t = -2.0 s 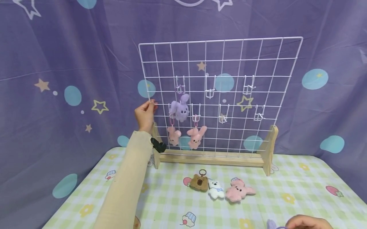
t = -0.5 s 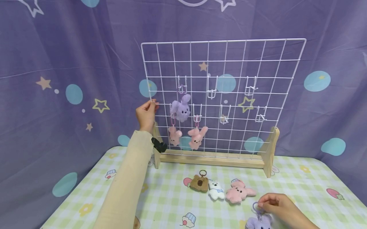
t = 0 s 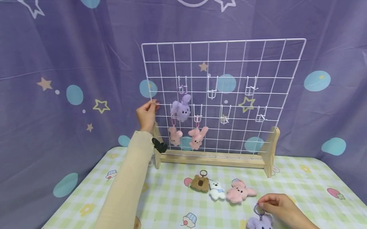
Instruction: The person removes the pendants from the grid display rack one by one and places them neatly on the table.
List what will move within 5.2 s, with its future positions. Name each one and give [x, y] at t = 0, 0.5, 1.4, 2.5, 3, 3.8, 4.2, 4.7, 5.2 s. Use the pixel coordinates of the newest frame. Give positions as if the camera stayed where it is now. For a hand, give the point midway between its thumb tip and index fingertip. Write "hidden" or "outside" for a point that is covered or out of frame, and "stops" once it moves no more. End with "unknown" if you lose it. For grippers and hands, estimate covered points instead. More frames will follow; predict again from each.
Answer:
right hand: [253, 204] [247, 197] [220, 177] [199, 139] [194, 130] [191, 123] [192, 123] stops

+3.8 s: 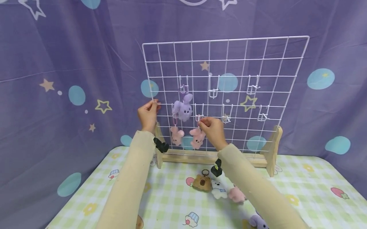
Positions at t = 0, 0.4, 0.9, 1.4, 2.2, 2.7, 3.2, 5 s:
pink plush bunny keychain: [197, 138] [199, 139] [202, 138] [201, 141] [209, 153] [217, 172] [222, 185] [245, 223]
right hand: [193, 122] [194, 122] [195, 120] [196, 121] [202, 131] [211, 148] [218, 163] [240, 218]

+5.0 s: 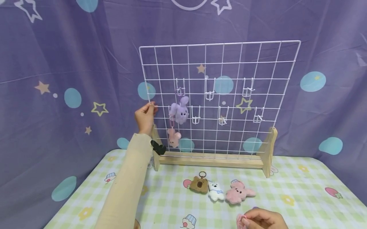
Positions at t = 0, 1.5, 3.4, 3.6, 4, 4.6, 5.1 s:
pink plush bunny keychain: [241, 223] [234, 221] stops
right hand: [237, 218] [229, 201] [195, 143] [189, 133] [181, 114] [177, 99] [176, 95]

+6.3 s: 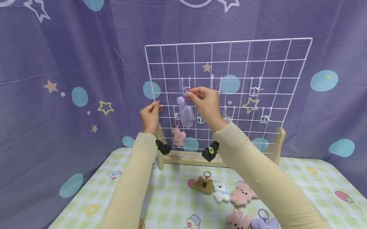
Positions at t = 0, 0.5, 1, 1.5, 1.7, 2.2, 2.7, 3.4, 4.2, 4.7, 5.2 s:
purple plush bunny keychain: [187, 113] [188, 134] [204, 163] [220, 189] [224, 198] [227, 215] [216, 218] [212, 211] [218, 219] [202, 218] [204, 213]
right hand: [181, 94] [183, 114] [198, 145] [215, 171] [220, 181] [222, 200] [208, 201] [210, 195] [212, 202] [199, 202] [201, 197]

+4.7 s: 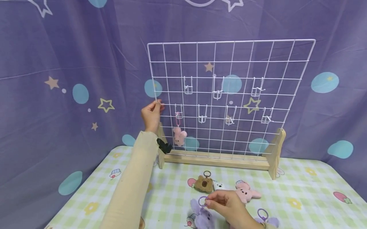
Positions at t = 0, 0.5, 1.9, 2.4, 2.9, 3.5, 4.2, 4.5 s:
purple plush bunny keychain: [203, 217] [205, 212] [206, 209] stops
right hand: [200, 201] [202, 196] [199, 189] [194, 167] [183, 140] [178, 124] [171, 121] [171, 120]

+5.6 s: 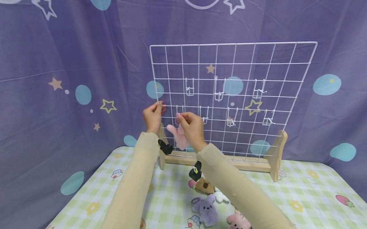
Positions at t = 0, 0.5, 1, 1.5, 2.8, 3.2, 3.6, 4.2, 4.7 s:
pink plush bunny keychain: [180, 137] [185, 147] [205, 170] [237, 185] [279, 208] [268, 202] [262, 199] [271, 203] [263, 200]
right hand: [171, 116] [178, 126] [198, 147] [233, 160] [279, 186] [269, 181] [262, 178] [275, 180] [264, 176]

